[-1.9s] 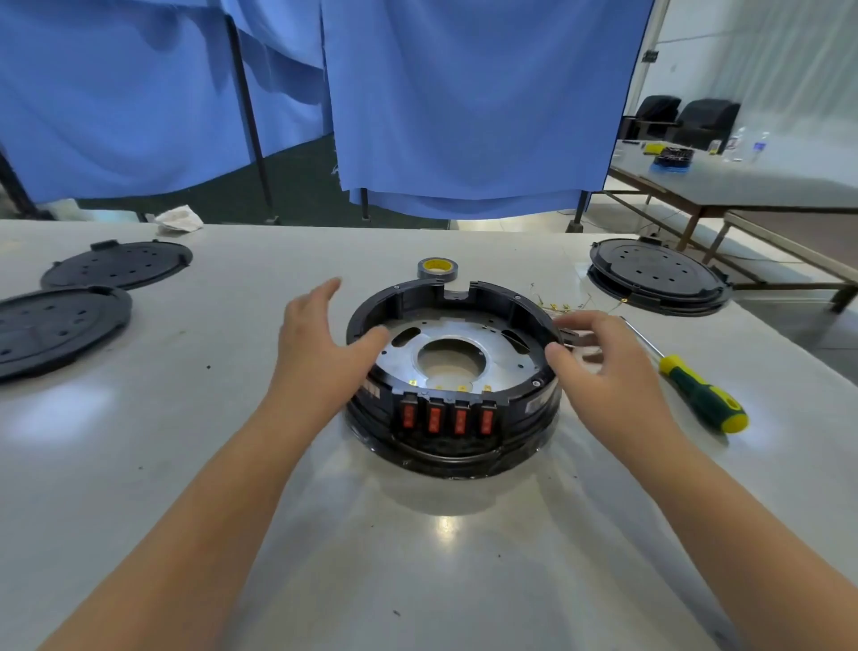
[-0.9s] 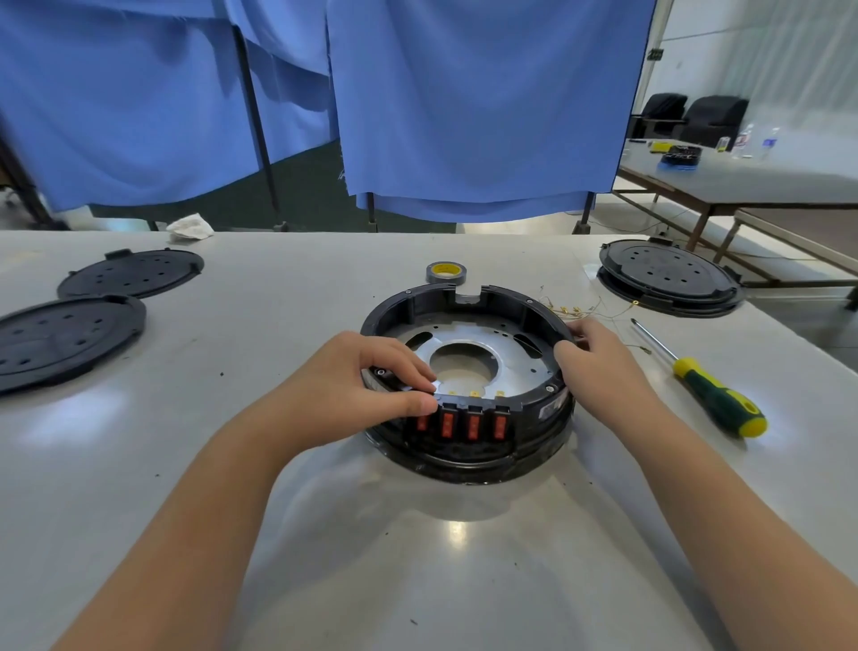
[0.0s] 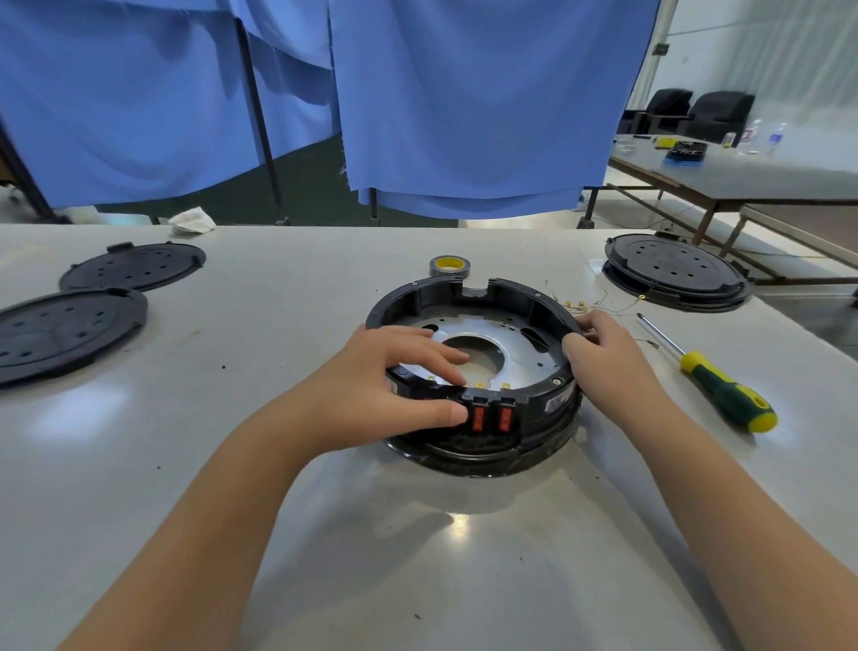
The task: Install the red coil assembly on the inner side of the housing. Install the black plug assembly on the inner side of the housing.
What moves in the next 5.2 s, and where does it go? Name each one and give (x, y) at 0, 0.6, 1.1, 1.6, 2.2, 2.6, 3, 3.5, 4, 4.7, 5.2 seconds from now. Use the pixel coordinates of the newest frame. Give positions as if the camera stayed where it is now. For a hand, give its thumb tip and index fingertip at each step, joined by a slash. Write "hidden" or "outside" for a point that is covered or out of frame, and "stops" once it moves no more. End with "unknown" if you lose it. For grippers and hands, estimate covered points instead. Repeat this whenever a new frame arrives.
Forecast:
round black housing with metal plate: (473, 373) (473, 374) (470, 378) (471, 377) (473, 379) (473, 391) (463, 401) (461, 412) (458, 413) (472, 403) (472, 403)
small black plug socket: hidden hidden hidden hidden hidden hidden (587, 331) (587, 331) (596, 313) (557, 300) (539, 325)
left hand: (460, 407)/(469, 385) (467, 380)/(470, 389) (394, 366)/(393, 360) (429, 311)/(388, 266) (560, 437)/(519, 425) (521, 417)/(453, 422) (509, 415)/(435, 431) (483, 373)/(465, 299) (481, 371)/(464, 326) (533, 343)/(539, 301) (532, 356)/(526, 328)
right hand: (564, 341)/(554, 327) (563, 341)/(554, 327) (550, 324)/(557, 331) (562, 327)/(574, 335) (556, 323)/(559, 285) (564, 337)/(580, 378) (535, 365)/(563, 402) (589, 317)/(585, 303) (582, 326)/(583, 316) (535, 334)/(539, 291) (535, 362)/(526, 299)

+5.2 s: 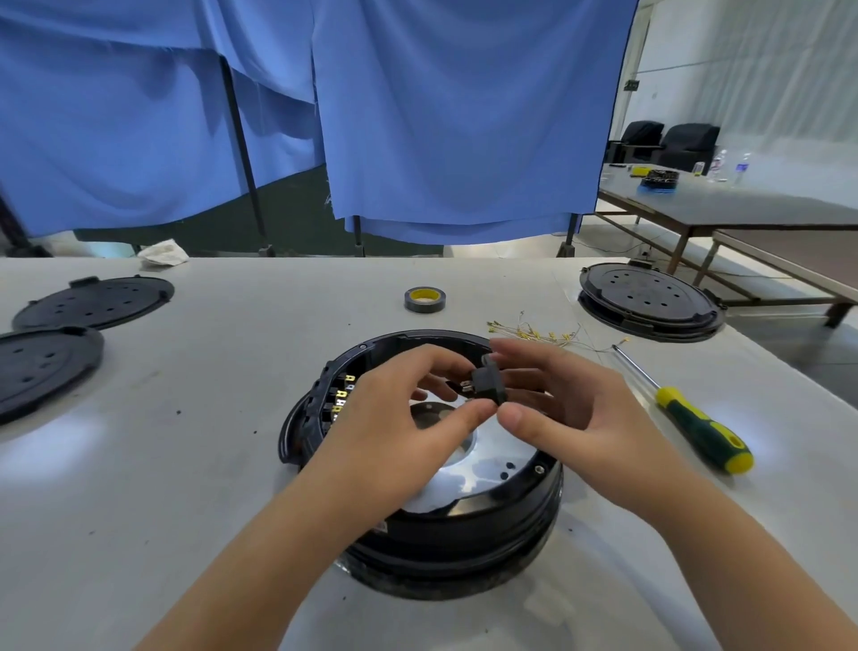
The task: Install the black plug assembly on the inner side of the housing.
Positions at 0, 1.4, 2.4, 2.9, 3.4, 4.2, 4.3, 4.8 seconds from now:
small black plug socket: (485, 383) (539, 404) (532, 393) (533, 400) (542, 395) (552, 409) stops
left hand: (492, 404)/(486, 374) (538, 520)/(489, 488) (539, 518)/(492, 486) (516, 526)/(542, 486) (528, 376)/(513, 409) (553, 401)/(542, 406) (551, 401)/(540, 408) (545, 403)/(540, 419)
right hand: (495, 411)/(486, 343) (552, 400)/(540, 382) (546, 390)/(532, 366) (538, 401)/(527, 377) (540, 406)/(534, 380) (553, 420)/(538, 381) (551, 420)/(536, 381) (564, 370)/(537, 369)

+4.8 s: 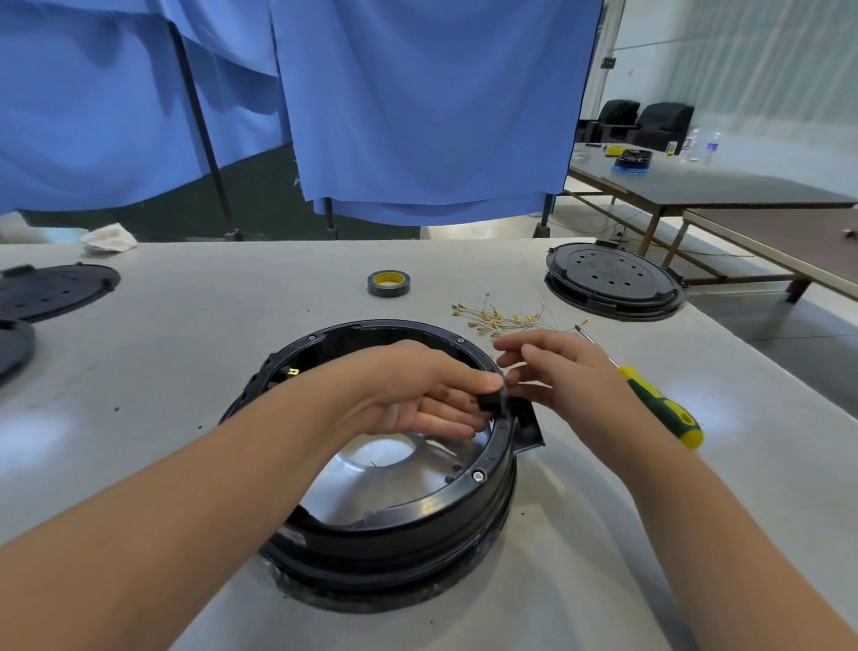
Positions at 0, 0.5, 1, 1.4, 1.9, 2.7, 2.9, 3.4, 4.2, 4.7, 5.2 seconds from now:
left hand: (498, 387)/(493, 404) (497, 387)/(496, 405) (495, 384)/(495, 402) (496, 382)/(493, 401) (496, 388)/(489, 401) (498, 389)/(495, 408) (505, 388)/(499, 410) (505, 393)/(500, 410) (491, 413)/(493, 434) (492, 398)/(486, 431) (491, 405)/(486, 431)
right hand: (520, 352)/(492, 352) (488, 362)/(489, 376) (482, 360)/(508, 373) (502, 356)/(494, 358) (495, 348)/(467, 337) (507, 355)/(475, 354) (491, 351)/(472, 350) (484, 369)/(472, 342) (489, 406)/(457, 367) (491, 395)/(458, 362) (492, 405)/(453, 366)

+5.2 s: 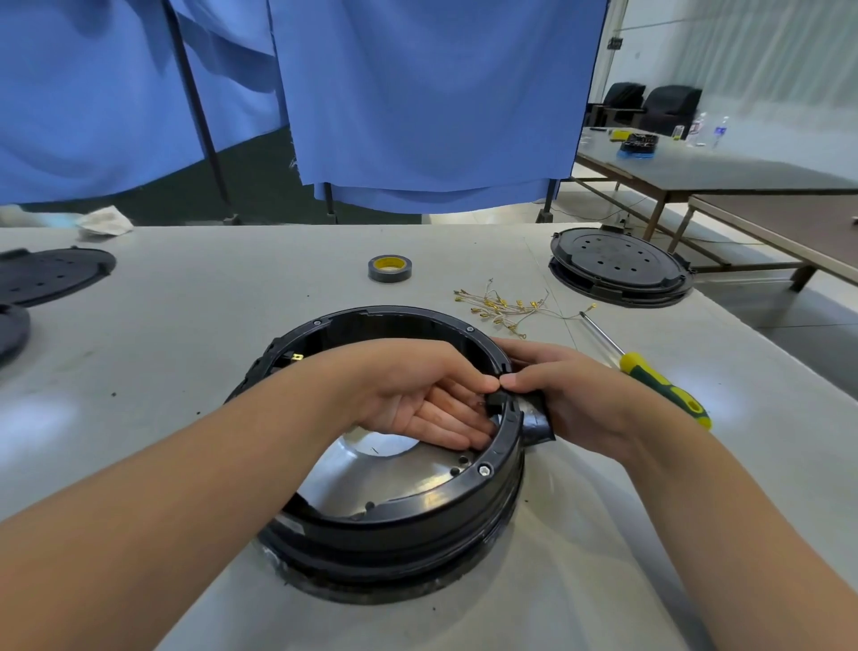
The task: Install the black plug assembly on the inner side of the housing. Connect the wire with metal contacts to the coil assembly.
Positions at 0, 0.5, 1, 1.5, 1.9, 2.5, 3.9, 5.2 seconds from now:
round black housing with metal plate: (379, 446) (379, 446) (392, 440) (390, 438) (391, 438) (394, 440) (381, 443) (398, 438)
small black plug socket: (499, 400) (495, 400) (503, 384) (512, 387) (512, 387) (512, 387) hidden hidden
white wire with brass contacts: hidden hidden hidden hidden hidden (530, 260) (335, 314) (348, 420)
left hand: (495, 392)/(489, 419) (498, 383)/(474, 400) (344, 342)/(340, 288) (299, 376)/(332, 312) (298, 374)/(332, 314) (296, 372)/(335, 318) (334, 326)/(327, 322) (303, 343)/(308, 334)
right hand: (496, 392)/(456, 352) (503, 388)/(462, 340) (514, 368)/(479, 330) (550, 341)/(538, 333) (530, 354)/(519, 358) (544, 277)/(541, 282) (381, 364)/(394, 372) (330, 382)/(334, 395)

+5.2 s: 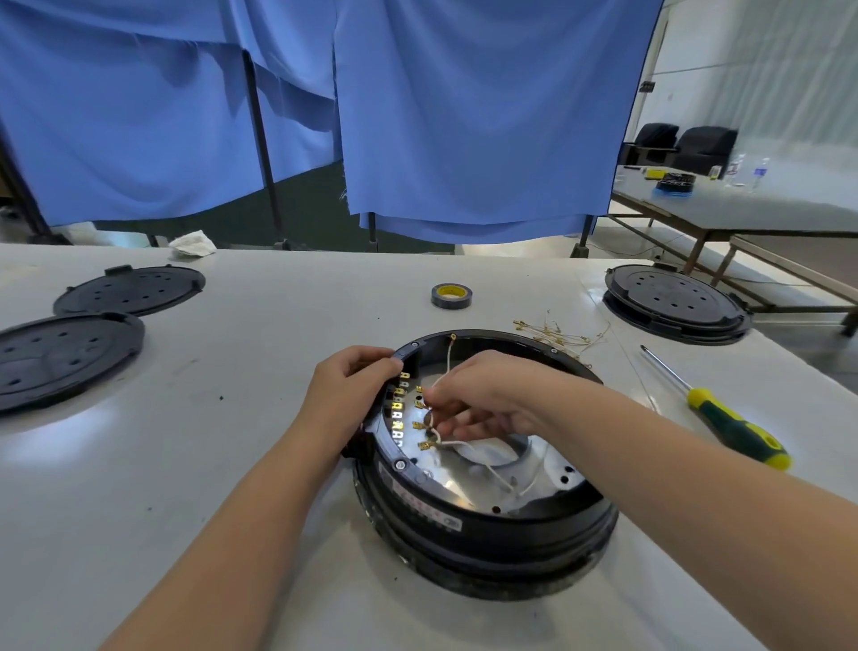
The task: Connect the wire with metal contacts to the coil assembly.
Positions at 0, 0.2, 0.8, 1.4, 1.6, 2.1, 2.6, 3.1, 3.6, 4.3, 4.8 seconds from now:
left hand: (397, 362)/(400, 354) (399, 362)/(401, 355) (401, 361)/(399, 363) (398, 359)/(405, 350) (398, 360)/(403, 352) (397, 360)/(403, 354) (398, 362)/(404, 355) (397, 364)/(403, 356) (400, 360)/(397, 376) stops

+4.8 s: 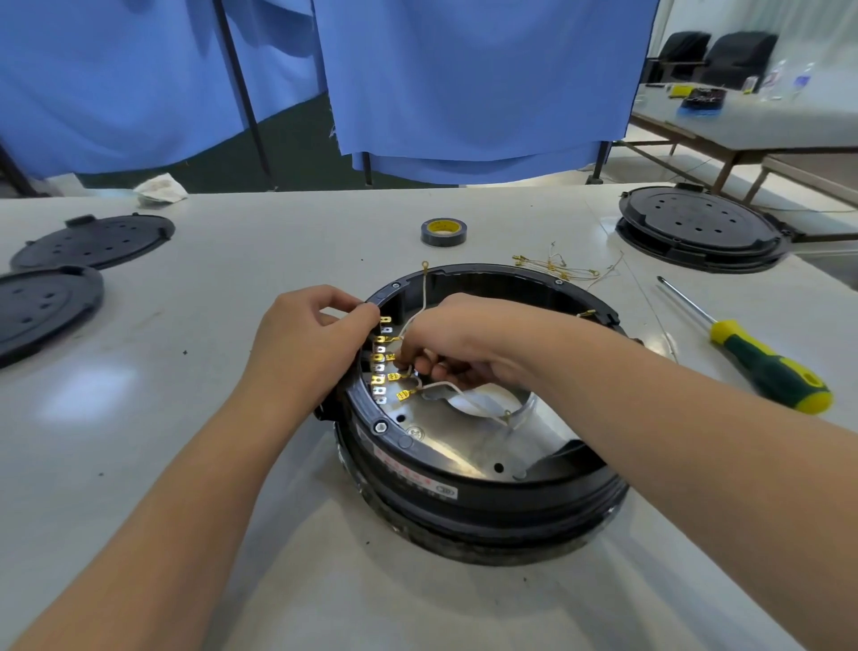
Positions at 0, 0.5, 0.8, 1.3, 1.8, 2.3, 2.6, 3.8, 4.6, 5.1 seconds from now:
right hand: (400, 357)/(397, 366) (396, 357)/(392, 367) (392, 357)/(388, 366) (393, 358)/(387, 366) (389, 360)/(393, 369) (386, 357)/(421, 368) (388, 373)/(388, 373) (391, 369)/(397, 375) (395, 372)/(401, 381) (386, 371)/(395, 382)

